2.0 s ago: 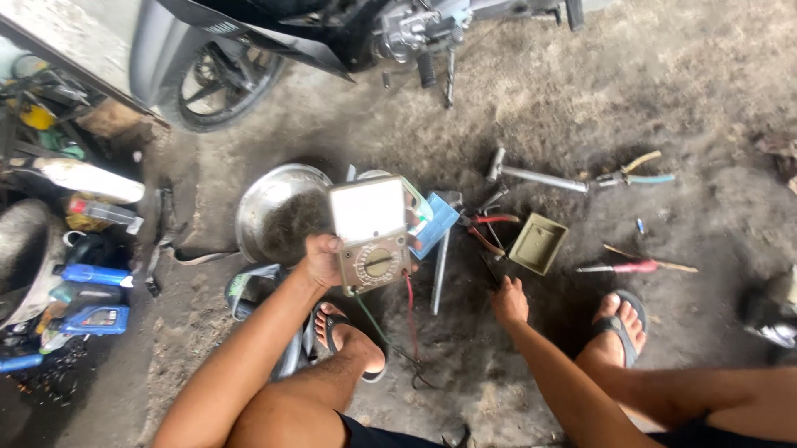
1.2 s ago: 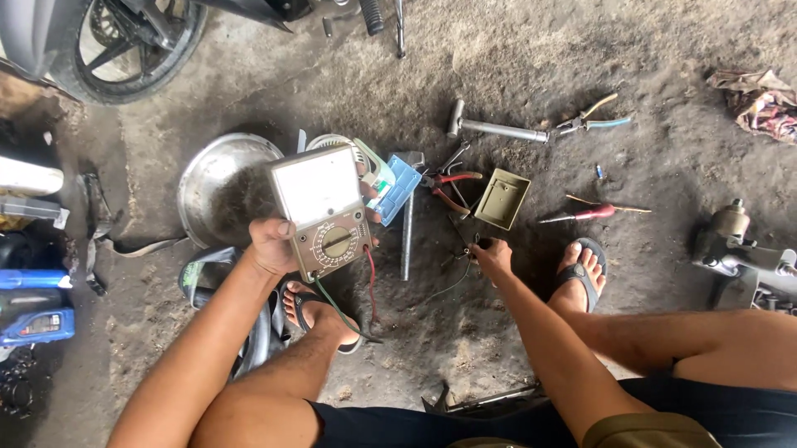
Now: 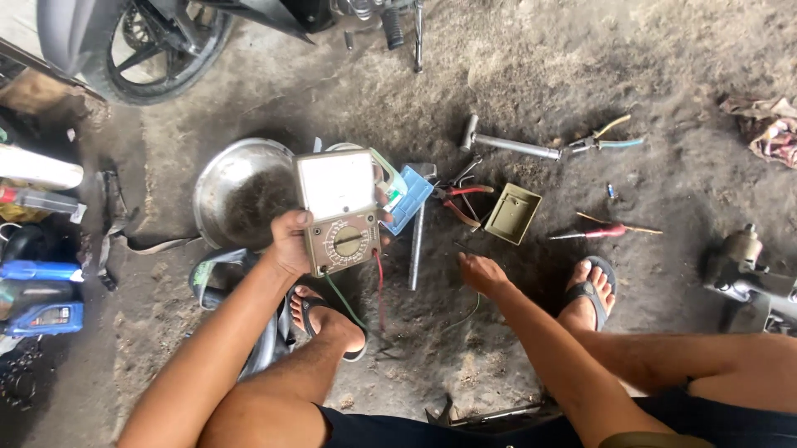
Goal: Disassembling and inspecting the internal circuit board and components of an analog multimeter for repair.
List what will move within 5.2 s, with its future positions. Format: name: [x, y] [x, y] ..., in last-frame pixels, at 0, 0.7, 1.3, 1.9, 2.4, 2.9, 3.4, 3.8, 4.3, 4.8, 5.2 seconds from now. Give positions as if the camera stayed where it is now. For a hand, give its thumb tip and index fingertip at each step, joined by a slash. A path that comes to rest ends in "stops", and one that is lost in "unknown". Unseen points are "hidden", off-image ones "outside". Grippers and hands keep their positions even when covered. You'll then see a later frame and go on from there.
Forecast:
analog multimeter: [339, 210] [330, 216] [342, 209] [339, 226] [314, 210] [329, 213] [331, 218] [334, 220] [335, 216] [310, 211] [315, 213]
green test lead with probe: [398, 348] [387, 370] [347, 320] [332, 353] [316, 356] [316, 355] [320, 354] [320, 355] [327, 348] [321, 348] [441, 261]
left hand: [304, 212]/[372, 177] [281, 219]/[369, 179] [303, 204]/[366, 187] [293, 230]/[379, 191] [253, 210]/[350, 152] [274, 216]/[364, 169] [281, 220]/[369, 180] [285, 221]/[373, 192] [285, 217]/[371, 187] [247, 211]/[359, 161] [265, 223]/[357, 163]
right hand: [463, 265]/[460, 260] [478, 275]/[473, 270] [422, 169]/[417, 162] [410, 173]/[397, 151] [417, 150]/[421, 126] [409, 163]/[415, 139] [399, 182]/[403, 164] [405, 185]/[409, 174] [397, 186]/[405, 178] [472, 167]/[484, 175] [507, 188]/[517, 186]

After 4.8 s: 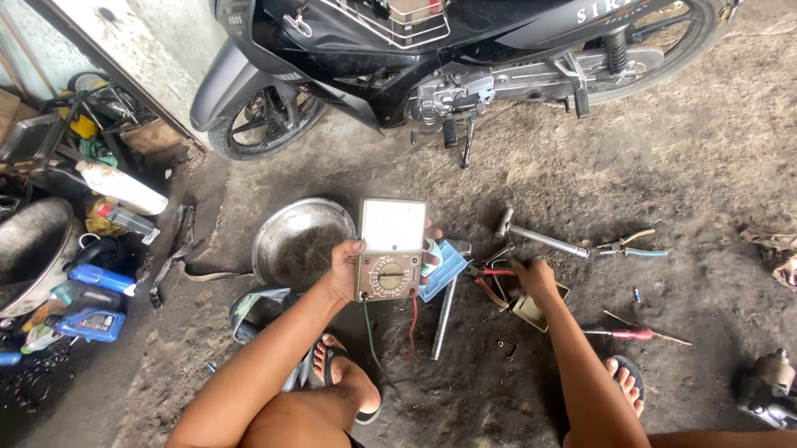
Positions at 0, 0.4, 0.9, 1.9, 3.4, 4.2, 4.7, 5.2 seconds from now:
green test lead with probe: [376, 358] [466, 352] [424, 368] [425, 367] [418, 370] [418, 371] [419, 370] [421, 364]
left hand: [355, 237]/[431, 224] [364, 247]/[430, 225] [367, 244]/[422, 225] [377, 244]/[429, 222] [376, 235]/[428, 220] [379, 249]/[430, 219] [381, 252]/[424, 217] [374, 262]/[423, 210]
right hand: [505, 264]/[514, 274] [535, 292]/[544, 293] [416, 286]/[417, 271] [409, 278]/[412, 273] [414, 282]/[410, 274] [409, 282]/[408, 274] stops

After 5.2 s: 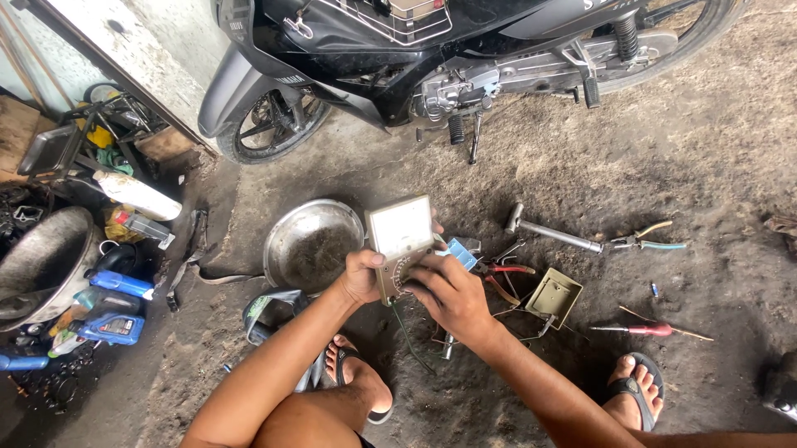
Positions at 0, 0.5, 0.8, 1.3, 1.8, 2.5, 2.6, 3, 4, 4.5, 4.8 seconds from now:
left hand: [375, 263]/[425, 208] [385, 264]/[431, 215] [387, 265]/[429, 213] [377, 263]/[429, 208] [367, 247]/[419, 201] [376, 262]/[429, 207] [377, 259]/[429, 206] [378, 260]/[429, 205] [379, 260]/[429, 204] [374, 257]/[427, 203] [371, 252]/[425, 203]
right hand: [407, 282]/[410, 270] [411, 281]/[414, 275] [412, 277]/[415, 272] [421, 271]/[421, 263] [441, 260]/[430, 258] [413, 274]/[413, 269] [413, 272]/[413, 268] [412, 272]/[414, 268] [417, 270]/[414, 265] [433, 263]/[425, 258] [449, 252]/[437, 249]

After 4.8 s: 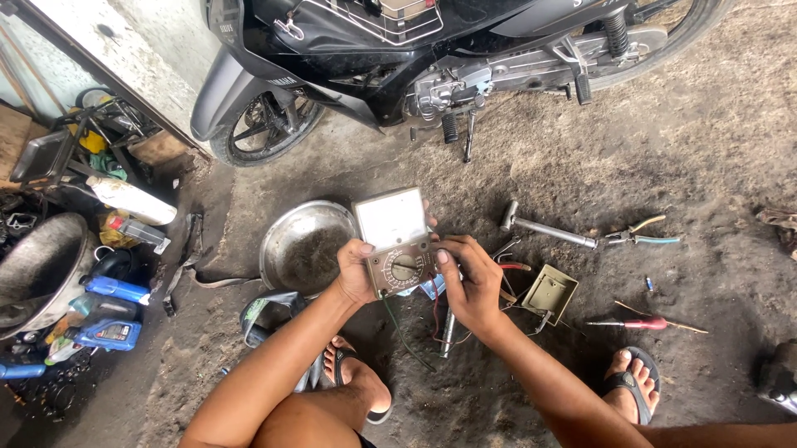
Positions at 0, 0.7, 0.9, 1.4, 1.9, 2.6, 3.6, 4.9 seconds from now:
analog multimeter: [395, 241] [398, 241] [401, 241] [403, 224] [397, 218] [404, 227] [417, 226] [415, 227]
green test lead with probe: [417, 355] [418, 359] [421, 359] [426, 349] hidden hidden [431, 343] [425, 349]
left hand: [366, 252]/[419, 203] [370, 225]/[424, 214] [364, 214]/[424, 213] [364, 184]/[425, 193] [361, 194]/[393, 197] [373, 196]/[407, 202] [376, 193]/[436, 199] [371, 199]/[427, 208]
right hand: [444, 251]/[431, 248] [403, 273]/[402, 263] [407, 269]/[404, 262] [408, 251]/[403, 247] [418, 249]/[421, 240] [431, 259]/[423, 244] [426, 257]/[419, 252] [431, 258]/[424, 248]

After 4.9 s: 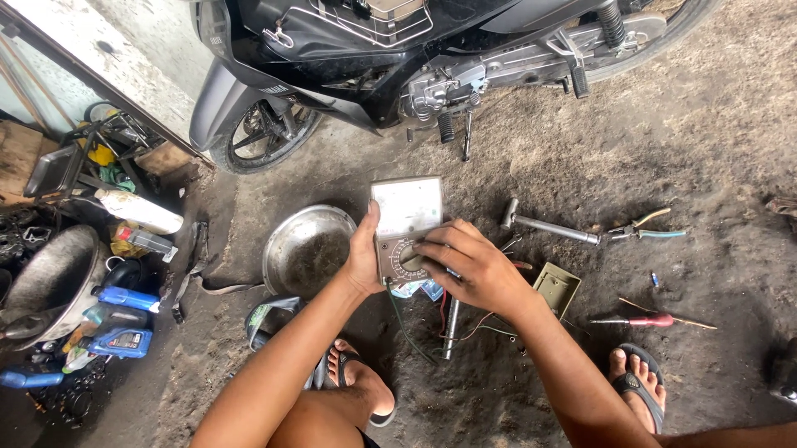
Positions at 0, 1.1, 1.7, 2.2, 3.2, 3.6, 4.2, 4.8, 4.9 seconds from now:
analog multimeter: [408, 230] [408, 231] [406, 228] [400, 223] [430, 212] [436, 216] stops
green test lead with probe: [423, 353] [425, 350] [432, 342] [433, 322] [483, 320] [480, 320] [491, 314] [482, 312] [482, 312]
left hand: [363, 203]/[421, 209] [364, 204]/[431, 202] [370, 207]/[418, 207] [390, 202]/[413, 203] [421, 221]/[405, 187] [427, 254]/[410, 199] [431, 255]/[403, 195] stops
right hand: [424, 262]/[417, 251] [413, 266]/[413, 256] [411, 258]/[429, 219] [405, 266]/[412, 233] [453, 239]/[444, 233] [477, 248]/[460, 231] [457, 252]/[461, 239] [453, 258]/[455, 236] [452, 259]/[454, 237]

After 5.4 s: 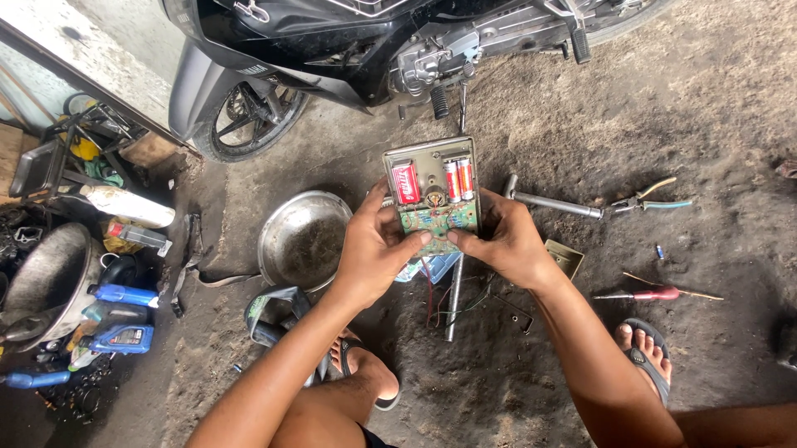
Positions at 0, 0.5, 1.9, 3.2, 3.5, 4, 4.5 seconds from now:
analog multimeter: [433, 197] [432, 196] [419, 199] [406, 205] [372, 212] [373, 213] [383, 218]
green test lead with probe: [479, 300] [478, 301] [470, 305] hidden [389, 294] [390, 320] [392, 327]
left hand: [428, 238]/[396, 177] [428, 239]/[396, 179] [426, 241]/[407, 204] [442, 230]/[400, 173] [346, 221]/[399, 175] [323, 189]/[395, 173] [330, 183]/[406, 176]
right hand: [445, 240]/[449, 222] [444, 237]/[447, 216] [431, 241]/[441, 229] [413, 254]/[425, 222] [417, 254]/[418, 228] [414, 238]/[411, 225] [399, 248]/[400, 240]

